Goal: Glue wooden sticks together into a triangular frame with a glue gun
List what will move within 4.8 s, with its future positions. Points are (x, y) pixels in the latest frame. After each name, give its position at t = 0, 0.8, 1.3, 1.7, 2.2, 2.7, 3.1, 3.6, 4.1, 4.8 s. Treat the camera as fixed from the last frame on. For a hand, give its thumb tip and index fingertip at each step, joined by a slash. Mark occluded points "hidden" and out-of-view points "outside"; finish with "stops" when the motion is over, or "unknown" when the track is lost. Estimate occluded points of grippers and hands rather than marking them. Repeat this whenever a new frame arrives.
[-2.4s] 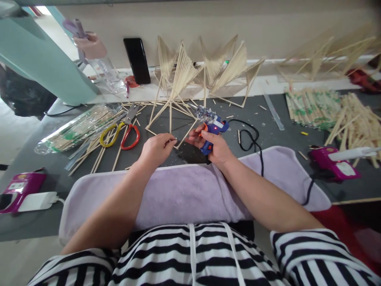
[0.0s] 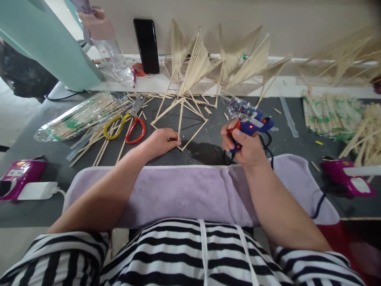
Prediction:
blue hot glue gun: (253, 123) (202, 150) (204, 144) (194, 136) (193, 137) (194, 138) (195, 142) (208, 135) (223, 133) (200, 135)
triangular wooden stick frame: (180, 124) (172, 120) (173, 121) (173, 123) (173, 122) (174, 123) (175, 124) (174, 123) (173, 120) (176, 118)
right hand: (234, 132)/(230, 130) (196, 162)/(200, 159) (195, 155)/(205, 161) (186, 149)/(193, 147) (186, 149)/(194, 147) (186, 152)/(192, 147) (187, 155)/(192, 150) (196, 151)/(203, 149) (204, 139)/(208, 137) (184, 141)/(187, 134)

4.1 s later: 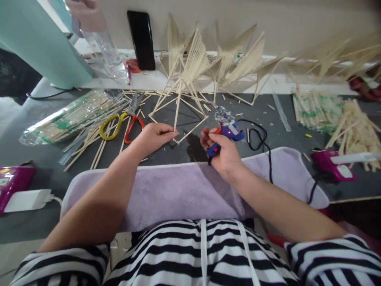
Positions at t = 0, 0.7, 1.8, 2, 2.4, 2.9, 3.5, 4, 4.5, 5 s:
blue hot glue gun: (228, 129) (203, 131) (201, 133) (202, 132) (203, 133) (202, 132) (212, 134) (206, 135) (210, 135) (241, 119)
left hand: (179, 134)/(176, 140) (183, 134)/(180, 139) (182, 131)/(183, 132) (183, 131)/(184, 132) (184, 133)/(185, 134) (184, 135)/(183, 137) (180, 139)/(179, 139) (173, 146)/(174, 146) (175, 145)/(174, 146) (176, 145)/(174, 145)
right hand: (209, 135)/(212, 133) (189, 138)/(190, 131) (187, 140)/(188, 132) (188, 140)/(188, 132) (188, 140)/(187, 133) (187, 140)/(187, 137) (197, 139)/(196, 138) (192, 143)/(191, 140) (195, 139)/(194, 137) (223, 120)/(230, 117)

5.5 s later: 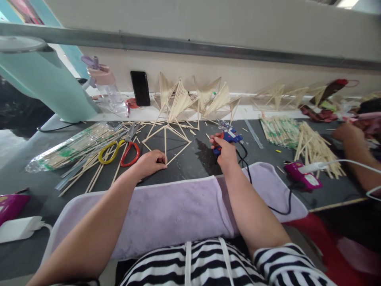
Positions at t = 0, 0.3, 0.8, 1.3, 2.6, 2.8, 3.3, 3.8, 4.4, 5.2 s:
blue hot glue gun: (229, 137) (221, 137) (217, 138) (216, 137) (216, 138) (216, 138) (212, 139) (212, 138) (210, 138) (216, 139)
right hand: (215, 137)/(218, 135) (210, 139)/(211, 138) (205, 142)/(207, 141) (204, 143)/(206, 141) (204, 142)/(206, 142) (204, 143)/(205, 142) (201, 144)/(202, 143) (200, 143)/(203, 143) (199, 144)/(202, 143) (202, 143)/(205, 141)

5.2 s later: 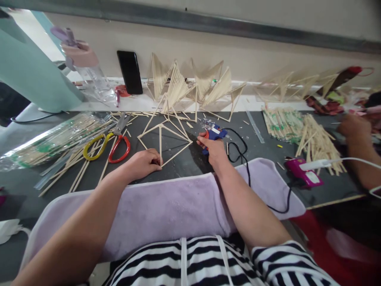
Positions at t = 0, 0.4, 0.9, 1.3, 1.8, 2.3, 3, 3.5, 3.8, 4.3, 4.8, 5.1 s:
blue hot glue gun: (214, 133) (211, 132) (211, 132) (213, 131) (208, 134) (206, 134) (206, 133) (206, 134) (208, 134) (207, 133) (205, 135) (208, 133)

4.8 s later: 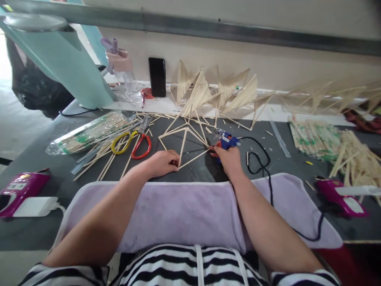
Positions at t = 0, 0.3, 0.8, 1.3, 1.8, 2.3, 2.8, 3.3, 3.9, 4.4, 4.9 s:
blue hot glue gun: (226, 141) (231, 140) (228, 140) (228, 140) (230, 141) (231, 139) (241, 139) (238, 141) (235, 141) stops
triangular wooden stick frame: (183, 147) (183, 147) (183, 147) (183, 147) (181, 146) (180, 145) (180, 144) (179, 143) (178, 142) stops
left hand: (178, 169)/(177, 170) (178, 168)/(177, 169) (177, 168)/(177, 170) (178, 169)/(178, 169) (182, 130)/(181, 125) (200, 126)/(199, 123) (203, 158)/(200, 144) (205, 154)/(204, 147) (204, 151)/(206, 146) (203, 151)/(206, 149) (206, 149)/(206, 147)

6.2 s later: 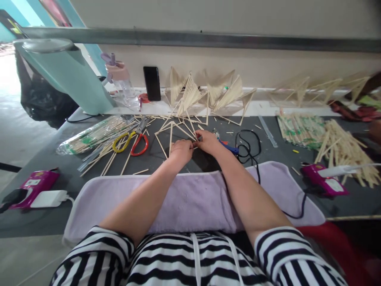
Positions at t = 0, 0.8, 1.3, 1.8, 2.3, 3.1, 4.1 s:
triangular wooden stick frame: (173, 137) (171, 137) (168, 134) (167, 135) (166, 135) (162, 134) (162, 134)
left hand: (191, 149)/(192, 150) (189, 151)/(191, 152) (177, 151)/(178, 153) (183, 150)/(183, 147) (184, 146)/(187, 142) (182, 151)/(183, 147) (182, 152)/(179, 151)
right hand: (194, 143)/(193, 136) (195, 146)/(194, 139) (189, 149)/(188, 144) (192, 146)/(190, 143) (193, 148)/(190, 144) (184, 148)/(187, 149) (185, 147)/(187, 149)

